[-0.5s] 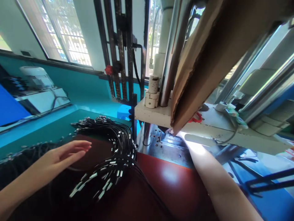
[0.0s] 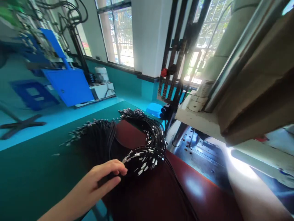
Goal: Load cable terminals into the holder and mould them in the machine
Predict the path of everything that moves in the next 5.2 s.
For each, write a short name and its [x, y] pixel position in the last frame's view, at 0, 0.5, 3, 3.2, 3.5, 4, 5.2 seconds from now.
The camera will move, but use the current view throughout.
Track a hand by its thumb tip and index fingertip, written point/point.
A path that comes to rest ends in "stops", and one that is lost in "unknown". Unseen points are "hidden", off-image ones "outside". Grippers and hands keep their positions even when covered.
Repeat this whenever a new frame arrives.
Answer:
bunch of black cables with metal terminals: hidden hidden [213, 167] [215, 169] [214, 171] [205, 171] [203, 168]
left hand: [120, 176]/[125, 174] [112, 197]/[119, 199] [199, 163]/[198, 166] [203, 168]/[200, 170] [206, 172]/[211, 164] [226, 171]/[222, 160] [206, 156]/[219, 157]

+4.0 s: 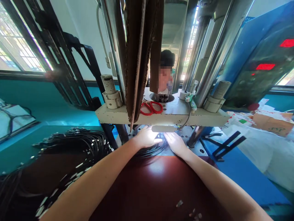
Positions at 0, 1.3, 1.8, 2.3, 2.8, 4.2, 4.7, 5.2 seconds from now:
left hand: [161, 142]/[160, 135] [151, 138]/[160, 133] [160, 132]/[162, 132] [162, 133]/[165, 132] [165, 138]/[162, 136] [154, 129]/[154, 130] unknown

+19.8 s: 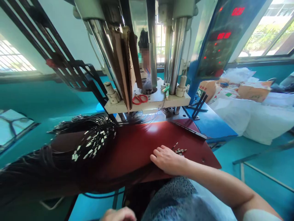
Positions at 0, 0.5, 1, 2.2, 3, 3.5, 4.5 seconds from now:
bunch of black cables with metal terminals: [177, 152] [165, 130] [170, 137] [167, 135] [172, 139] [169, 139] [170, 147]
right hand: [157, 161]/[154, 159] [162, 155]/[156, 155] [166, 132]/[162, 131] [173, 131]/[170, 130] [174, 140]/[172, 141] [174, 136]/[174, 136] [168, 142]/[165, 130]

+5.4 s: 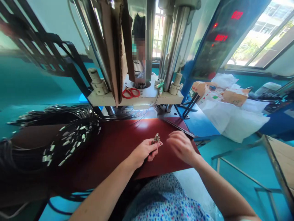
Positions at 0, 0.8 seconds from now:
long metal terminal holder bar: [179, 128] [157, 134]
right hand: [172, 142]/[167, 140] [170, 150]/[164, 138]

